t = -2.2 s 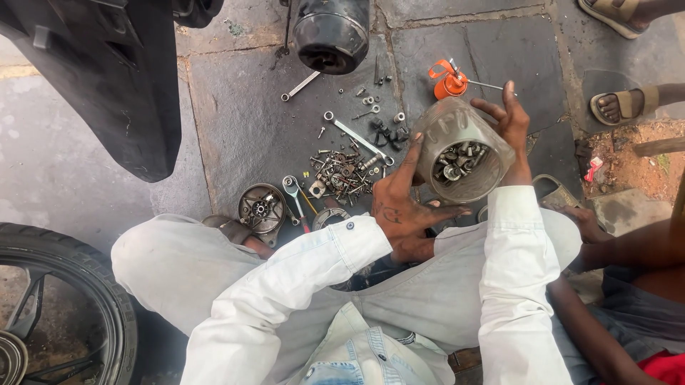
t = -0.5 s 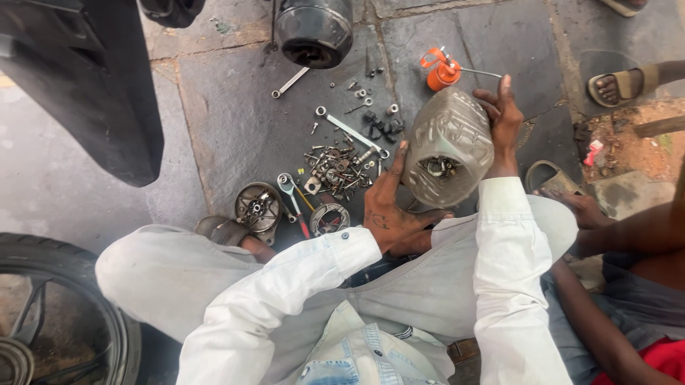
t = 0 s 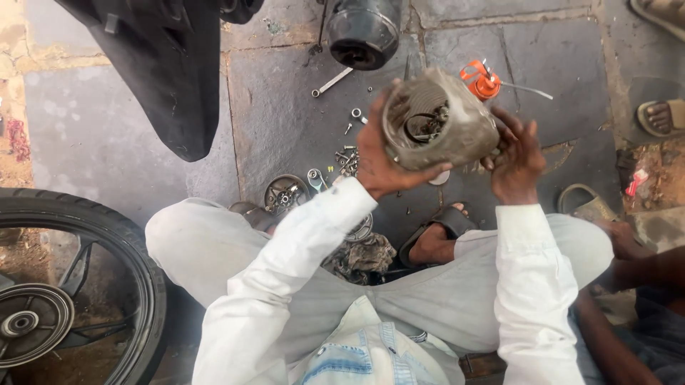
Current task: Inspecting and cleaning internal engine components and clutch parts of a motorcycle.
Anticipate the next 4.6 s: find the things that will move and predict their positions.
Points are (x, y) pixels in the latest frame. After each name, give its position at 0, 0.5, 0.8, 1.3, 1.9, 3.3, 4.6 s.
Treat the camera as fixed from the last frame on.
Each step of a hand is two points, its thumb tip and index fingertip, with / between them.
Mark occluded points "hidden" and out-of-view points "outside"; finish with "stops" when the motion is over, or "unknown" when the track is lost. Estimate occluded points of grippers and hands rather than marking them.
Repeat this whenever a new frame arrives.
translucent plastic jar: (439, 120) (430, 146) (399, 146) (363, 171) (376, 169) (384, 162) (389, 162)
bunch of nuts, bolts and small parts: (428, 125) hidden hidden hidden (332, 153) (347, 154) (347, 154)
left hand: (449, 175)/(404, 89) (423, 167)/(377, 103) (351, 126)/(346, 99) (319, 143)/(322, 154) (319, 150)/(325, 160) (328, 203)/(329, 200) (327, 174)/(344, 175)
right hand: (538, 128)/(498, 116) (471, 191)/(458, 156) (434, 183)/(431, 151) (379, 179)/(392, 154) (377, 175)/(414, 136) (383, 173)/(420, 126) (391, 166)/(427, 126)

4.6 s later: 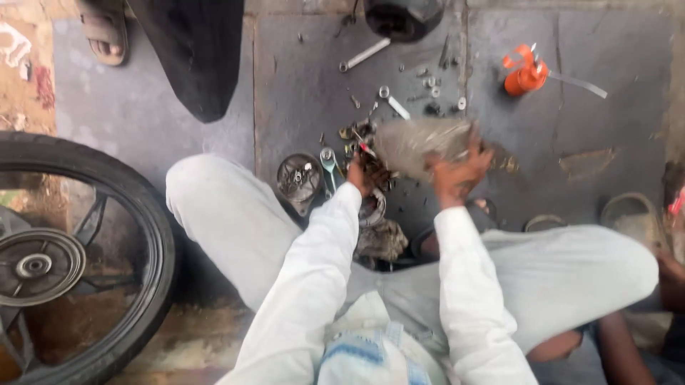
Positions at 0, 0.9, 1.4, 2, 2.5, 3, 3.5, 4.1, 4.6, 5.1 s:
translucent plastic jar: (425, 148) (476, 143) (503, 90) (568, 100) (438, 102) (331, 78) (333, 94) (343, 106) stops
left hand: (355, 151)/(371, 153) (370, 185)/(368, 170) (365, 179)/(370, 175) (364, 195)/(362, 190) (438, 150)/(407, 79) (347, 113)/(299, 73) (344, 123)/(312, 78) (350, 134)/(331, 91) (351, 134)/(324, 94) (350, 135)/(322, 97)
right hand: (427, 152)/(472, 113) (500, 153)/(535, 133) (508, 142)/(509, 123) (514, 142)/(508, 128) (438, 151)/(439, 134) (436, 177)/(432, 179) (429, 186)/(434, 183) (396, 116)/(397, 105) (388, 139)/(385, 104) (399, 126)/(396, 112)

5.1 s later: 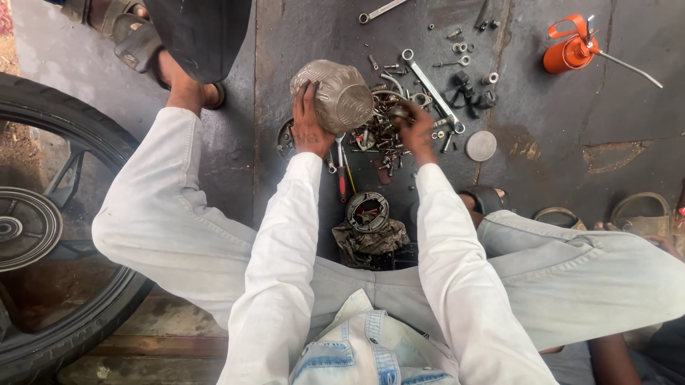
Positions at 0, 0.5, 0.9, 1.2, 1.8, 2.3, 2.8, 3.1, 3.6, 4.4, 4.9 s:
translucent plastic jar: (334, 96) (332, 97) (320, 88) (318, 83) (315, 81) (310, 78) (314, 68) (321, 77) (321, 77) (335, 86) (338, 85)
round metal part: (397, 111) (364, 93) hidden hidden hidden hidden hidden hidden hidden hidden hidden
left hand: (343, 126)/(314, 81) (341, 128)/(312, 79) (329, 110)/(314, 69) (334, 114)/(298, 57) (329, 119)/(304, 60) (326, 117)/(300, 56) (323, 97)/(294, 26) (153, 15)/outside (321, 207)/(340, 177) (331, 118)/(331, 66) (339, 120)/(337, 68)
right hand: (397, 119)/(397, 103) (367, 103)/(370, 83) (323, 111)/(319, 100) (383, 137)/(388, 106) (383, 144)/(374, 127) (405, 129)/(407, 117) (406, 133)/(404, 125) (424, 132)/(426, 126) (413, 126)/(423, 117) (383, 97)/(403, 67) (393, 107)/(395, 94)

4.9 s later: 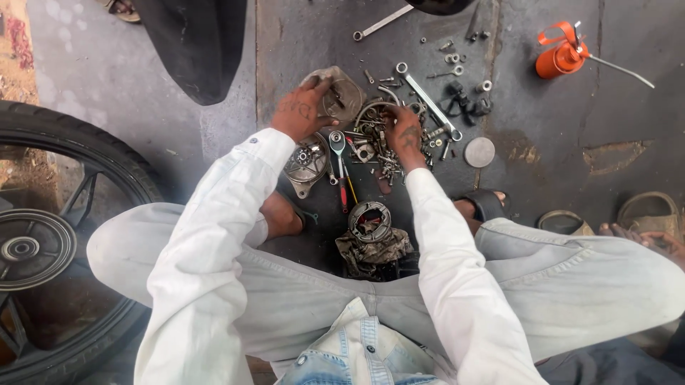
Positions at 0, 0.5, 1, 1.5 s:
right hand: (388, 114)/(389, 103) (382, 128)/(368, 117) (362, 114)/(361, 92) (384, 89)/(384, 76)

